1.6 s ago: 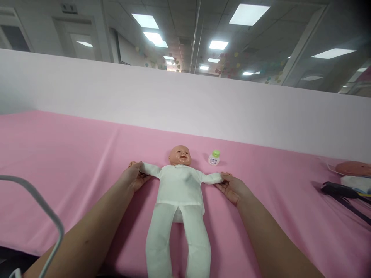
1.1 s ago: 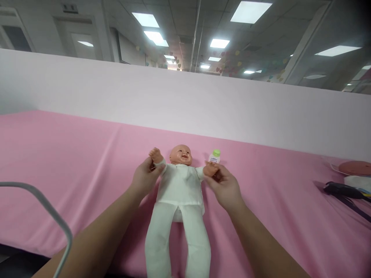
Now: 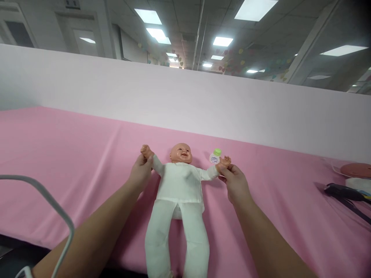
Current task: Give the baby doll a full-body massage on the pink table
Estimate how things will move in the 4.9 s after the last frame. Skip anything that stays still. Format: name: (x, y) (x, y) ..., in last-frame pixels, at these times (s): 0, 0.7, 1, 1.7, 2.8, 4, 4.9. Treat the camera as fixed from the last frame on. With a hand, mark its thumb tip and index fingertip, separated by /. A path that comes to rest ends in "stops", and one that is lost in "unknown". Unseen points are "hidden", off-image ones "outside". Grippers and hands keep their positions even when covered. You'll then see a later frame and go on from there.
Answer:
left hand: (154, 159)/(153, 155) (144, 163)/(138, 161) (150, 158)/(148, 158) (174, 179)/(180, 169) (143, 159)/(144, 161) (176, 183)/(183, 172) (146, 162)/(146, 160)
right hand: (220, 166)/(220, 166) (223, 171)/(237, 170) (220, 167)/(220, 166) (192, 195)/(182, 184) (221, 171)/(225, 177) (197, 188)/(186, 178) (218, 173)/(219, 173)

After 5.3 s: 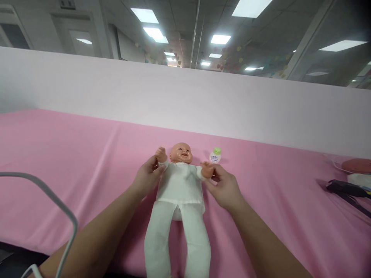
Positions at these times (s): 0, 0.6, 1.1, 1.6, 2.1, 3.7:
left hand: (163, 165)/(162, 159) (174, 183)/(181, 173) (145, 158)/(148, 158) (142, 160)/(141, 160) (172, 178)/(176, 168) (163, 164)/(161, 159)
right hand: (206, 175)/(207, 164) (197, 192)/(184, 183) (220, 166)/(224, 161) (221, 170)/(224, 166) (197, 190)/(190, 179) (201, 178)/(202, 163)

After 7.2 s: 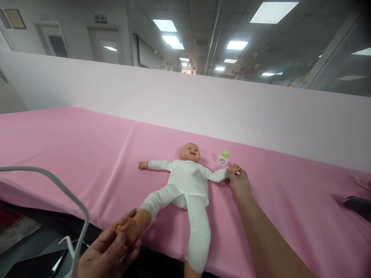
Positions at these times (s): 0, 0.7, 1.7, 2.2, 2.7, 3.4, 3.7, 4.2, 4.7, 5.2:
left hand: (128, 231)/(132, 215) (163, 218)/(172, 205) unknown
right hand: (227, 169)/(233, 165) (201, 175)/(201, 162) (227, 167)/(229, 164) (226, 173)/(227, 172) (213, 168)/(222, 159) (193, 181)/(188, 169) (218, 165)/(226, 157) (225, 172)/(239, 169) (222, 165)/(233, 157) (191, 181)/(182, 174)

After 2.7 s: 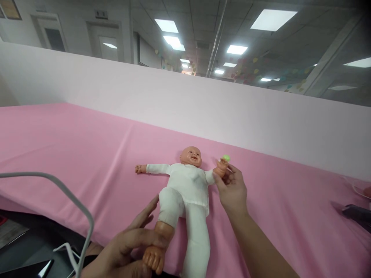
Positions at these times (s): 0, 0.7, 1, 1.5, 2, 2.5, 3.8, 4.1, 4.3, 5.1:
left hand: (153, 266)/(164, 240) (177, 239)/(190, 223) (149, 273)/(161, 249) unknown
right hand: (216, 174)/(225, 164) (194, 188)/(189, 175) (221, 172)/(228, 163) (227, 178)/(240, 174) (226, 172)/(236, 163) (192, 188)/(184, 180) (227, 177)/(241, 175) (228, 171)/(243, 164) (208, 178)/(220, 161) (201, 182)/(200, 170)

